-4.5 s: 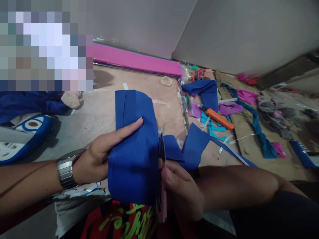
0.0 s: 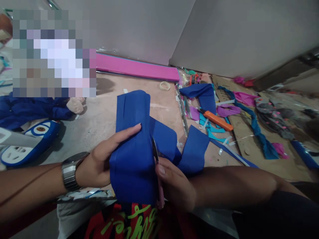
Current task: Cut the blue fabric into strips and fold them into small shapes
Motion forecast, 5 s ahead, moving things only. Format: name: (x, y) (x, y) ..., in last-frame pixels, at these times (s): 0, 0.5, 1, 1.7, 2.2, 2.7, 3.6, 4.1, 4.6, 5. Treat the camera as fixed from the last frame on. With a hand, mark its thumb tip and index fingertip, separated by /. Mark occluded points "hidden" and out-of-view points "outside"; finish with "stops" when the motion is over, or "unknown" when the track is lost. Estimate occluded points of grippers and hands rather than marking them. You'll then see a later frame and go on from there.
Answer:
pink-handled scissors: (158, 167) (152, 163) (152, 161) (154, 159) (148, 166) (153, 159) (153, 159) (153, 158) (154, 156) (150, 158)
wide blue fabric strip: (133, 151) (130, 152) (127, 151) (124, 157) (125, 156) (129, 155) (131, 156) (131, 156) (129, 158) (124, 159)
left hand: (133, 172)/(138, 126) (109, 118)/(127, 111) (131, 140)/(132, 116) (132, 142)/(132, 118) (132, 143)/(131, 116) (135, 150)/(136, 120) (136, 153)/(138, 122) (136, 156)/(137, 122) (135, 157)/(139, 126) (134, 147)/(133, 130)
right hand: (157, 162)/(156, 192) (151, 164)/(144, 178) (151, 161)/(144, 168) (150, 160)/(147, 170) (145, 162)/(141, 176) (153, 155)/(144, 172) (151, 153)/(136, 165) (154, 154)/(148, 170) (154, 153)/(146, 167) (148, 157)/(145, 168)

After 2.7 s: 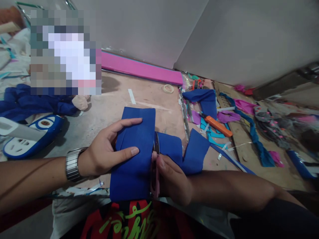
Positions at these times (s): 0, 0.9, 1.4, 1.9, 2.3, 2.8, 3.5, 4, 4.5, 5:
pink-handled scissors: (157, 159) (156, 159) (157, 158) (158, 156) (154, 159) (148, 158) (147, 156) (143, 165) (141, 162) (142, 156)
wide blue fabric strip: (133, 155) (134, 155) (135, 155) (133, 157) (128, 158) (124, 159) (123, 162) (114, 175) stops
blue fabric strip with pointed end: (171, 147) (171, 147) (171, 147) (171, 147) (171, 147) (171, 147) (163, 139) (158, 140) (157, 142) (155, 139)
left hand: (139, 150)/(141, 121) (140, 153)/(142, 122) (140, 155)/(143, 122) (138, 156)/(144, 127) (138, 146)/(138, 130) (136, 141)/(135, 126) (135, 136)/(136, 110) (121, 150)/(144, 145) (122, 149)/(137, 145) (123, 154)/(137, 134)
right hand: (158, 155)/(146, 172) (156, 153)/(140, 165) (158, 155)/(151, 170) (159, 153)/(149, 167) (153, 157)/(147, 168) (141, 170)/(146, 171) (143, 168)/(143, 167) (136, 179)/(149, 181) (136, 167)/(137, 179) (145, 157)/(146, 172)

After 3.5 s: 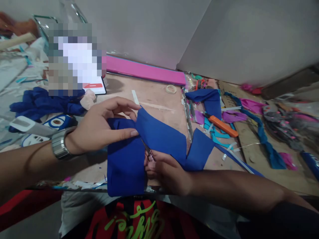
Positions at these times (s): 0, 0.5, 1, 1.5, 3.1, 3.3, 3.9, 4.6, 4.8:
pink-handled scissors: (150, 154) (145, 162) (144, 159) (144, 153) (144, 152) (144, 151) (143, 152) stops
wide blue fabric strip: (126, 158) (118, 169) (116, 168) stops
blue fabric strip with pointed end: (164, 137) (160, 138) (159, 140) (157, 137) (159, 145) stops
left hand: (138, 134)/(139, 109) (125, 147)/(146, 142) (125, 146)/(140, 143) (127, 150)/(139, 132) (128, 143)/(144, 129) stops
right hand: (146, 164)/(146, 165) (139, 174)/(151, 178) (139, 163)/(140, 175) (147, 154)/(148, 169) (142, 155)/(145, 168) (142, 154)/(145, 169) (141, 154)/(145, 168) (139, 154)/(143, 166) (138, 154)/(142, 165)

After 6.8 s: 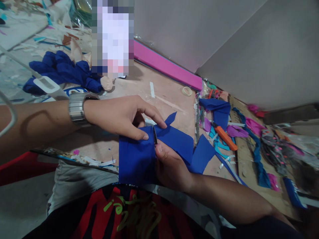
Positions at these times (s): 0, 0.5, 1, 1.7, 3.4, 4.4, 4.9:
pink-handled scissors: (156, 141) (155, 141) (155, 142) (156, 153) hidden (174, 86) (179, 90)
wide blue fabric strip: (137, 158) (137, 158) (136, 158) (135, 154) (135, 155) (146, 141) (141, 130)
blue fabric strip with pointed end: (177, 141) (178, 140) (175, 138) (173, 132) (207, 75) (192, 86) (192, 86)
left hand: (149, 140)/(167, 132) (148, 136)/(167, 132) (148, 140)/(166, 131) (152, 131)/(172, 117) (56, 108)/(64, 90) (32, 30)/(46, 1) (59, 24)/(65, 48)
right hand: (155, 142)/(140, 135) (153, 142)/(139, 133) (153, 142)/(140, 134) (140, 173)/(132, 144) (171, 56)/(174, 48) (176, 88)/(174, 84) (140, 129)/(142, 122)

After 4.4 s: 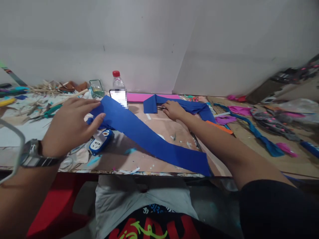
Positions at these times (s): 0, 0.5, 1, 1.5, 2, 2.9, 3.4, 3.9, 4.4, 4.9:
wide blue fabric strip: (152, 143) (149, 142) (155, 142) (146, 136) (147, 136) (139, 139) stops
left hand: (105, 115)/(102, 104) (104, 108)/(101, 114) (97, 102)/(92, 105) (163, 155)/(159, 151) (164, 157)/(160, 141) (167, 163)/(163, 143) (167, 161)/(162, 143) stops
right hand: (162, 109)/(161, 107) (149, 142)/(148, 138) (157, 137)/(158, 136) (145, 131)/(143, 130) (164, 124)/(161, 123) (162, 137)/(160, 134) (165, 137)/(162, 131) (164, 134)/(163, 130) (165, 132)/(169, 133) (166, 132)/(171, 132)

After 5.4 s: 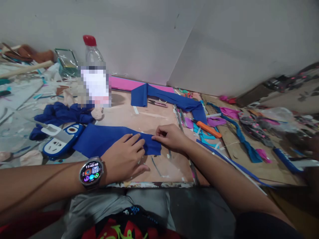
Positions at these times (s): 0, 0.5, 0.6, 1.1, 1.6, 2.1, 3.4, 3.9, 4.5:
left hand: (150, 168)/(143, 151) (152, 171)/(152, 145) (152, 170)/(152, 145) (154, 169)/(154, 142) (156, 169)/(154, 142) (155, 168)/(155, 140) stops
right hand: (152, 137)/(158, 139) (152, 134)/(160, 137) (152, 134)/(160, 137) (151, 133)/(158, 137) (153, 130)/(159, 135) (153, 129)/(158, 134) (156, 134)/(156, 131) (156, 134)/(160, 135) (157, 134)/(156, 136)

